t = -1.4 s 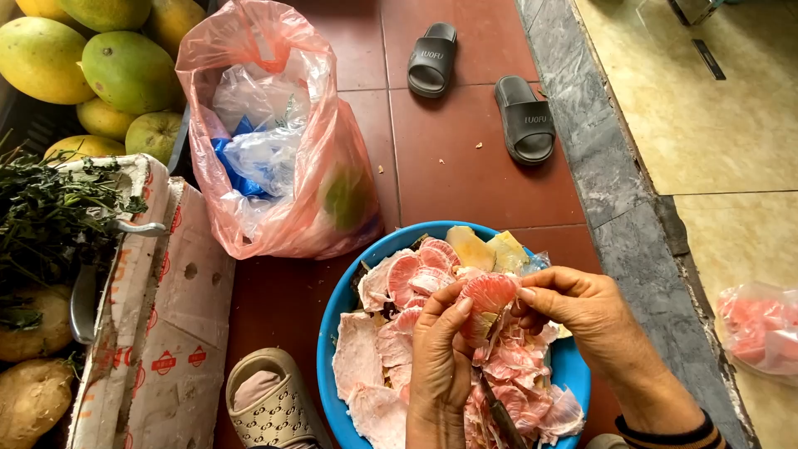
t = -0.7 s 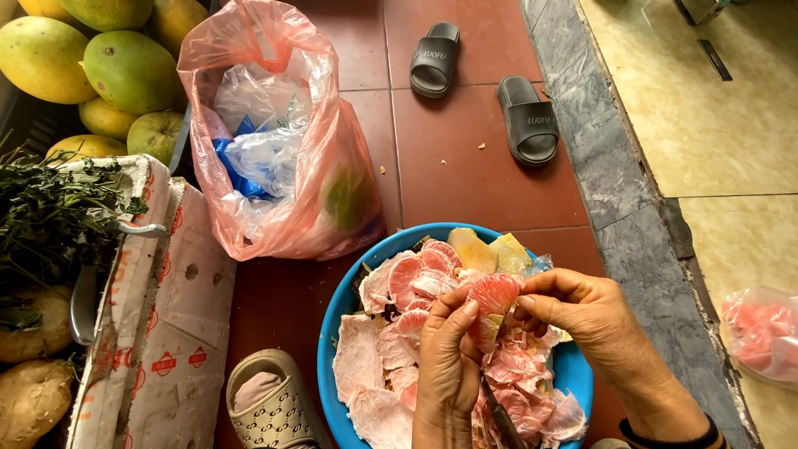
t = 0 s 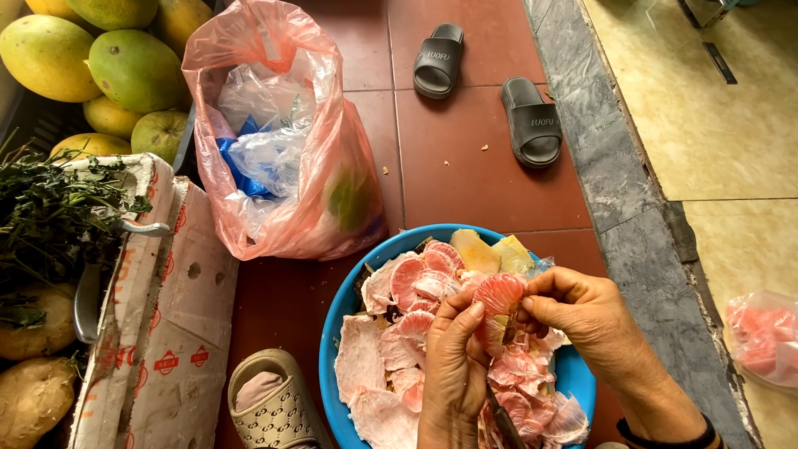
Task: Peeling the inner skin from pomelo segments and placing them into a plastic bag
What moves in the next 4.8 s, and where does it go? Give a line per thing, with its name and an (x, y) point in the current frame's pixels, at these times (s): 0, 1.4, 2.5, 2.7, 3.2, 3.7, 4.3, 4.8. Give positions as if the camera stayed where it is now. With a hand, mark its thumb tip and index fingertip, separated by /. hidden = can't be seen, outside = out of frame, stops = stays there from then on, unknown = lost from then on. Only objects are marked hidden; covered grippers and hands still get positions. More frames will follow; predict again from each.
pink pomelo segment: (497, 307) (504, 317) (482, 330) (468, 330) (480, 304) stops
thin piece of pomelo membrane: hidden hidden (516, 303) (544, 257) hidden hidden hidden hidden
left hand: (481, 308)/(473, 292) (532, 325)/(516, 288) (466, 291)/(472, 279) (450, 292)/(471, 281) (454, 295)/(467, 268) (470, 297)/(472, 290) (470, 295)/(472, 284) (464, 294)/(463, 279)
right hand: (523, 303)/(522, 302) (523, 311)/(524, 308) (526, 300)/(532, 301) (550, 286)/(561, 288) (488, 313)/(490, 309) (508, 320)/(507, 320) (501, 321)/(500, 315) (495, 325)/(494, 314)

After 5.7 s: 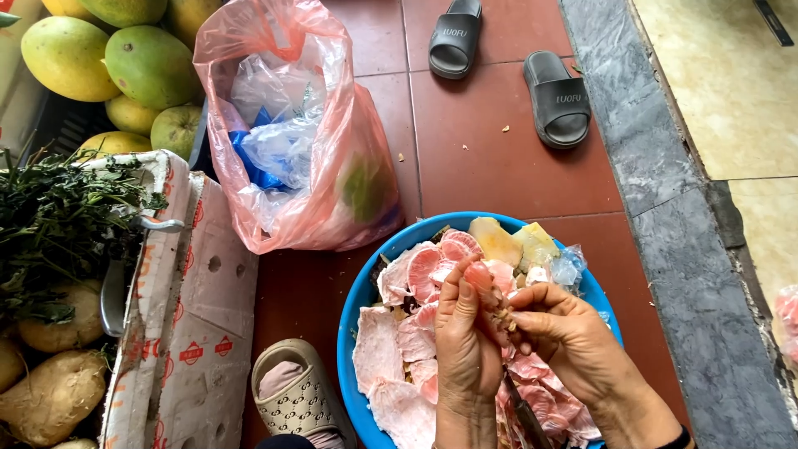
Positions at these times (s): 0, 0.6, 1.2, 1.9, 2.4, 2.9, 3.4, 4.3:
pink pomelo segment: (484, 289) (475, 297) (482, 297) (460, 314) (460, 316) (459, 313) (474, 313) (499, 326)
dark-bladed knife: (524, 412) (524, 412) (524, 412) (549, 381) (551, 382) (521, 393) (517, 385) (530, 355)
left hand: (469, 282)/(471, 260) (452, 282)/(453, 265) (475, 284)/(479, 268) (422, 284)/(451, 274) (427, 280)/(452, 275) (417, 288)/(472, 313) (431, 288)/(482, 316) (465, 283)/(484, 276)
right hand: (517, 319)/(515, 304) (518, 312)/(515, 286) (499, 312)/(499, 290) (562, 416)/(557, 346) (556, 425)/(548, 339) (532, 420)/(532, 356) (528, 418)/(526, 352) (554, 391)/(538, 329)

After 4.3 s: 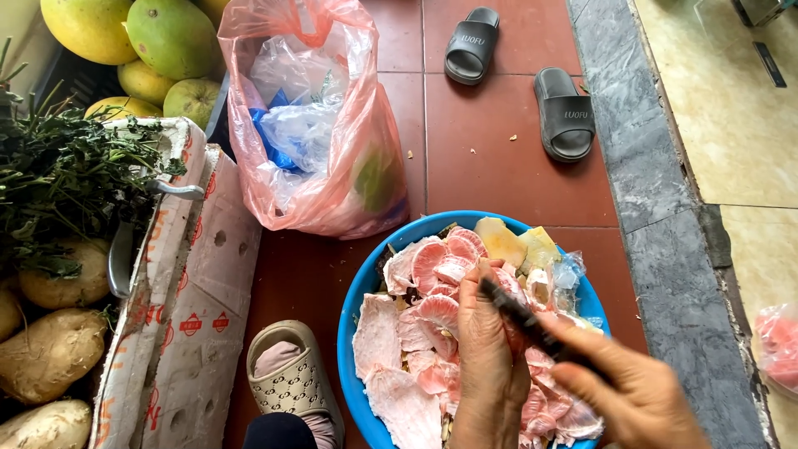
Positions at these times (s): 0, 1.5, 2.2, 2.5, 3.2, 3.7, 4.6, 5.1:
pink pomelo segment: (511, 312) (520, 319) (510, 296) (519, 300) (546, 339) (533, 330) (523, 329) (502, 319)
dark-bladed knife: (544, 337) (646, 374) (551, 375) (549, 366) (579, 355) (571, 358) (560, 360) hidden
left hand: (482, 269)/(499, 265) (502, 278)/(515, 264) (482, 287)/(499, 263) (492, 289)/(504, 272) (536, 306)/(540, 298) (519, 307)/(537, 290) (507, 288)/(528, 289) (472, 281)/(491, 273)
right hand: (558, 376)/(546, 318) (628, 324)/(608, 273) (555, 417)/(558, 329) (545, 401)/(548, 318) (603, 393)/(572, 333) unknown

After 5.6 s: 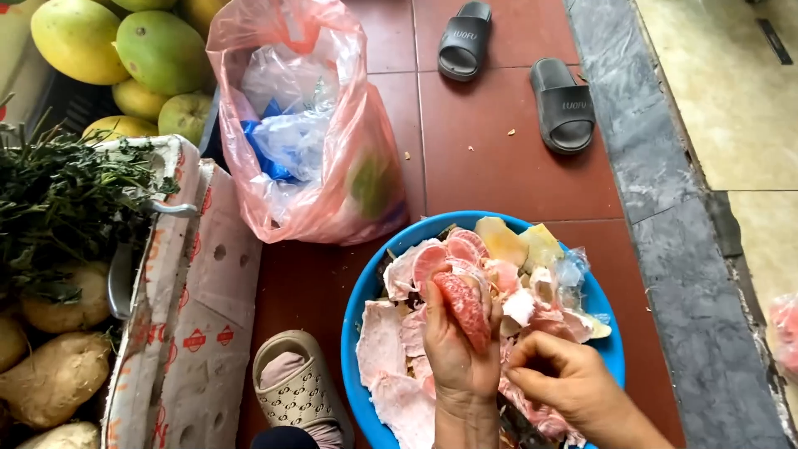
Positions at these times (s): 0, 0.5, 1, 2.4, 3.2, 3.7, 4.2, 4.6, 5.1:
pink pomelo segment: (465, 308) (467, 321) (473, 307) (490, 312) (471, 298) (456, 302) (442, 305) (432, 308) (451, 303)
left hand: (430, 279)/(463, 302) (432, 285)/(455, 278) (437, 291)/(452, 275) (461, 292)/(468, 279) (365, 310)/(379, 291) unknown
right hand: (512, 372)/(515, 369) (524, 350)/(524, 300) (510, 336)/(505, 331) (534, 315)/(530, 329) (510, 311)/(511, 310) unknown

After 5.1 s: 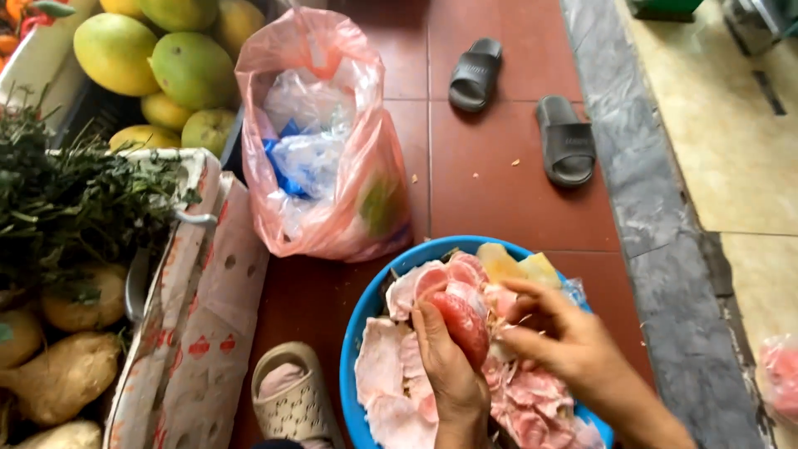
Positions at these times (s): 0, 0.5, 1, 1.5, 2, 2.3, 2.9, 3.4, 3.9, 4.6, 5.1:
pink pomelo segment: (459, 326) (517, 331) outside outside outside outside outside outside outside hidden hidden
dark-bladed knife: hidden hidden hidden hidden hidden hidden hidden hidden hidden outside (498, 438)
clear plastic bag of peeled pomelo: (779, 378) (779, 378) (779, 378) (779, 378) (797, 393) outside outside outside outside stops
left hand: (423, 308)/(431, 286) (425, 319)/(451, 271) (603, 347)/(583, 304) outside outside outside outside outside outside (521, 324)/(488, 277) (442, 347)/(450, 321)
right hand: (512, 339)/(506, 294) (531, 333)/(523, 304) outside outside outside outside outside outside outside outside outside/(499, 423)

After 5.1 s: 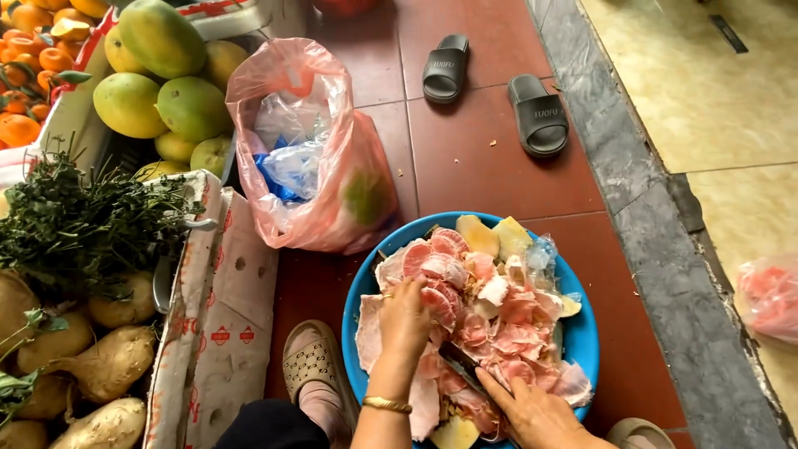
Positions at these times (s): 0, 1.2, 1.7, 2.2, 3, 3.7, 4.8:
dark-bladed knife: (471, 374) (478, 427) (483, 384) (481, 373) (469, 350) (488, 349) hidden
pomelo segment with white pith: (430, 303) (451, 309) (456, 303) (473, 303) (480, 312) (480, 329) (505, 364)
left hand: (421, 306)/(426, 283) (431, 295)/(434, 291) (439, 285)/(442, 284) (458, 290)/(461, 294) (468, 286)/(464, 292) (475, 290)/(473, 293) (522, 344)/(526, 343)
right hand: (508, 420)/(480, 368) (488, 406)/(474, 340) (492, 389)/(476, 337) (489, 378)/(490, 332) (492, 368)/(503, 291) (510, 367)/(502, 308) (531, 325)/(521, 312)

